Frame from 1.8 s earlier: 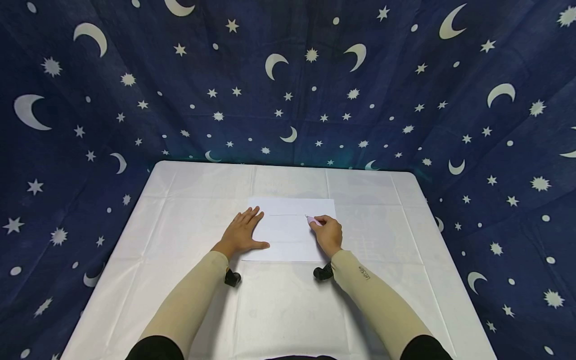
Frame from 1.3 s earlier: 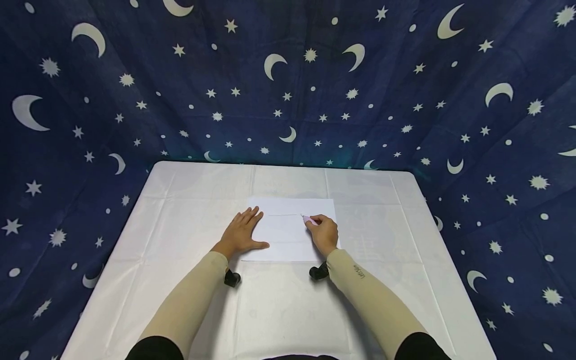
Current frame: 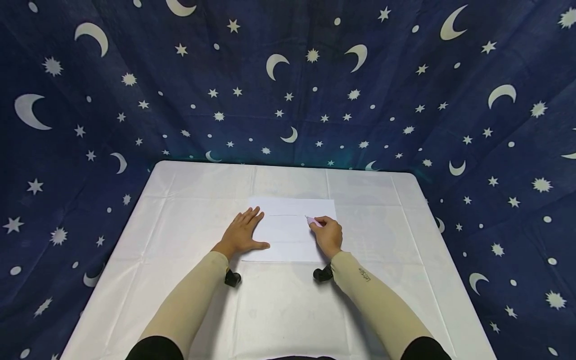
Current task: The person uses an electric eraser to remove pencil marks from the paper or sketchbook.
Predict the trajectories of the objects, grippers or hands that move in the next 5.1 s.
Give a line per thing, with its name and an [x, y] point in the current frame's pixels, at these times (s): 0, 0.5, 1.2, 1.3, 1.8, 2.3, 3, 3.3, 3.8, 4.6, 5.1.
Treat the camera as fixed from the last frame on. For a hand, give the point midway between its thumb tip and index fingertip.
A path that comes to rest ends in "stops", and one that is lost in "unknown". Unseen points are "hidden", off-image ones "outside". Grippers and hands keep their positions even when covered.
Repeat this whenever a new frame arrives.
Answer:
pink electric eraser: [312, 221] [305, 221] [306, 220] [306, 220] [305, 220] [302, 221] [303, 220] [300, 221] [304, 220] [307, 218] [303, 222]
right hand: [314, 222] [306, 221] [306, 221] [306, 221] [307, 221] [304, 222] [305, 221] [302, 222] [305, 221] [308, 220] [304, 223]

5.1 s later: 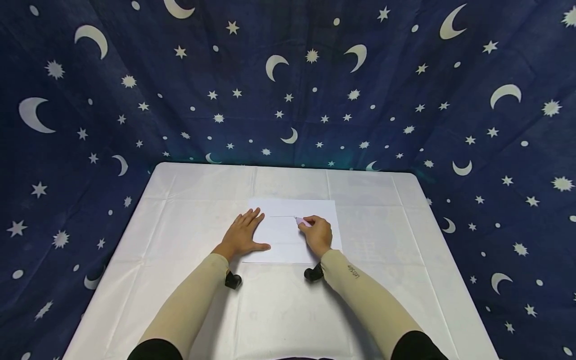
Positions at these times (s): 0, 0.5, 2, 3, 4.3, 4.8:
pink electric eraser: [301, 221] [309, 222] [317, 222] [320, 221] [307, 221] [300, 222]
right hand: [303, 222] [311, 223] [320, 223] [321, 222] [308, 222] [301, 223]

